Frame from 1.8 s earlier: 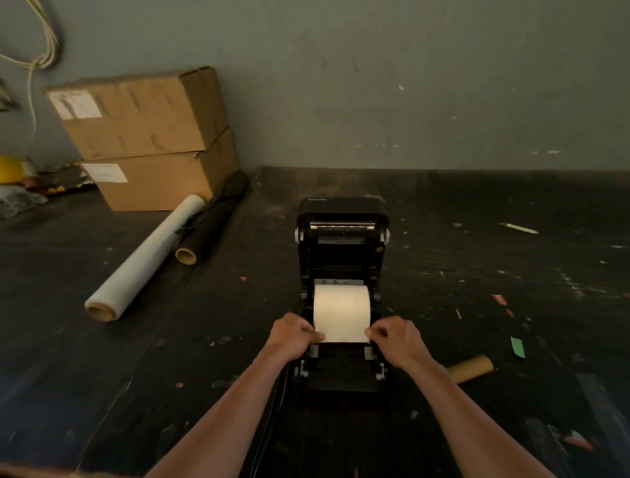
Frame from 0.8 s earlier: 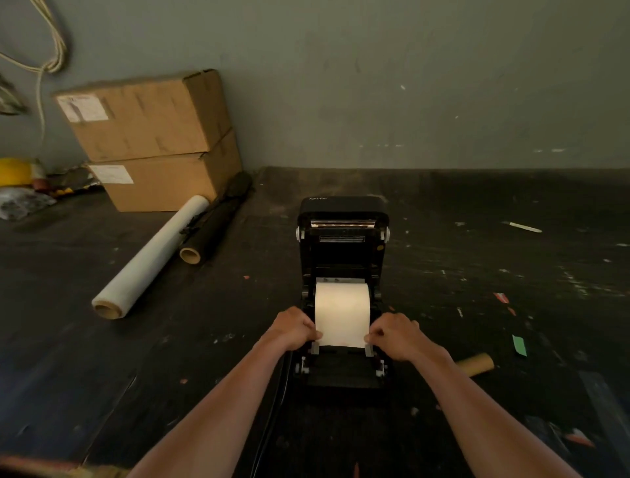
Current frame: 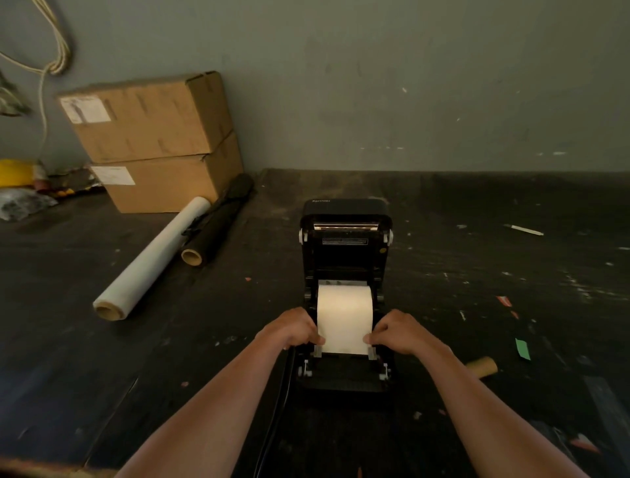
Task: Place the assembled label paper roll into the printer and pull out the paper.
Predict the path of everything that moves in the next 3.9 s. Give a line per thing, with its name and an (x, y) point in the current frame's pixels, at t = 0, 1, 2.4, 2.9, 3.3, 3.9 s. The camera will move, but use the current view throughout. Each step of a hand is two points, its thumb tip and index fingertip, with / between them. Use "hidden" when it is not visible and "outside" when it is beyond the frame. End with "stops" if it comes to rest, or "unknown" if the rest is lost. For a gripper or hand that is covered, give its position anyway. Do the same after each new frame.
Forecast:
right hand: (364, 338)/(369, 342) (366, 336)/(371, 338) (354, 355)/(356, 348) (359, 342)/(360, 346) (366, 332)/(369, 331) (356, 347)/(359, 348)

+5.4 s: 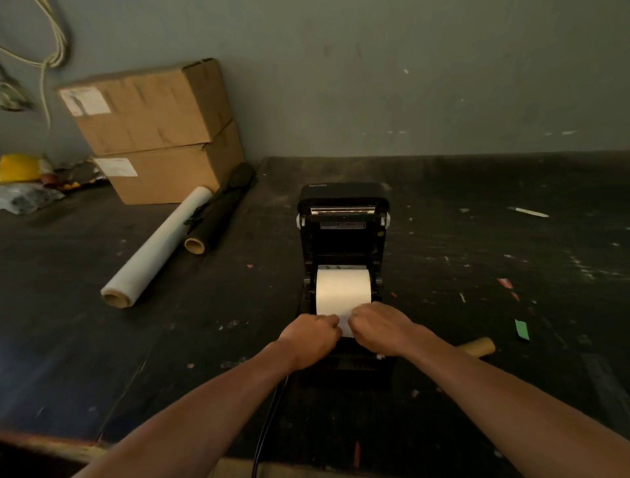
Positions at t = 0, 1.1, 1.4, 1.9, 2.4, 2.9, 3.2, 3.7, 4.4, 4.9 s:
white label paper roll: (344, 295) (343, 296) (343, 299) (343, 300) (342, 301) (343, 303) (343, 305) (343, 312) (347, 319) (353, 330)
left hand: (330, 339)/(331, 335) (329, 334)/(327, 330) (327, 336)/(325, 330) (323, 335)/(322, 331) (322, 333)/(320, 333) (322, 338)/(322, 334) (323, 340)/(320, 340) (322, 352)/(321, 354) (320, 370)/(324, 369) (321, 390)/(327, 384)
right hand: (354, 329)/(358, 329) (358, 338)/(355, 328) (364, 337)/(365, 329) (364, 339)/(366, 337) (365, 339)/(365, 336) (363, 339)/(366, 336) (364, 342)/(368, 342) (360, 356)/(369, 356) (362, 371)/(369, 372) (366, 387)/(376, 394)

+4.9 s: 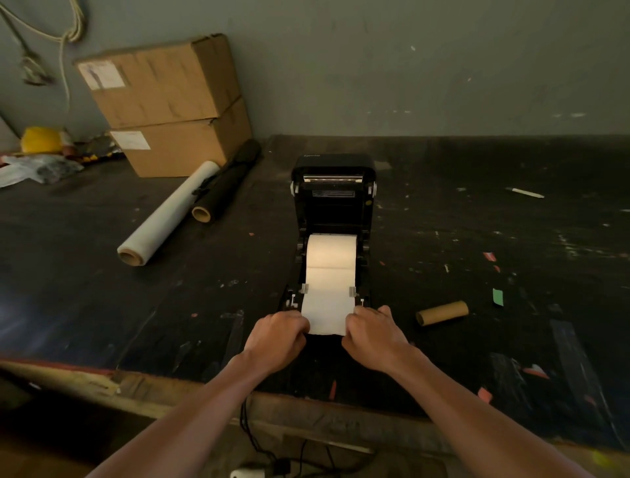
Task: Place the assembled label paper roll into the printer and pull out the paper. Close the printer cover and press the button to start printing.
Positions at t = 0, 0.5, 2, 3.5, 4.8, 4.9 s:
white label paper roll: (330, 278) (329, 289) (294, 320) stops
black printer cover: (334, 190) (334, 190) (334, 190) (327, 244) (330, 261) (330, 262)
left hand: (304, 332)/(309, 329) (301, 344)/(308, 340) (291, 294)/(296, 278) (294, 258)/(291, 249) (318, 264)/(292, 238) (318, 264)/(292, 238)
right hand: (342, 331)/(351, 337) (342, 343)/(347, 347) (346, 298)/(355, 298) (358, 258)/(378, 251) (357, 270)/(375, 252) (359, 271)/(375, 254)

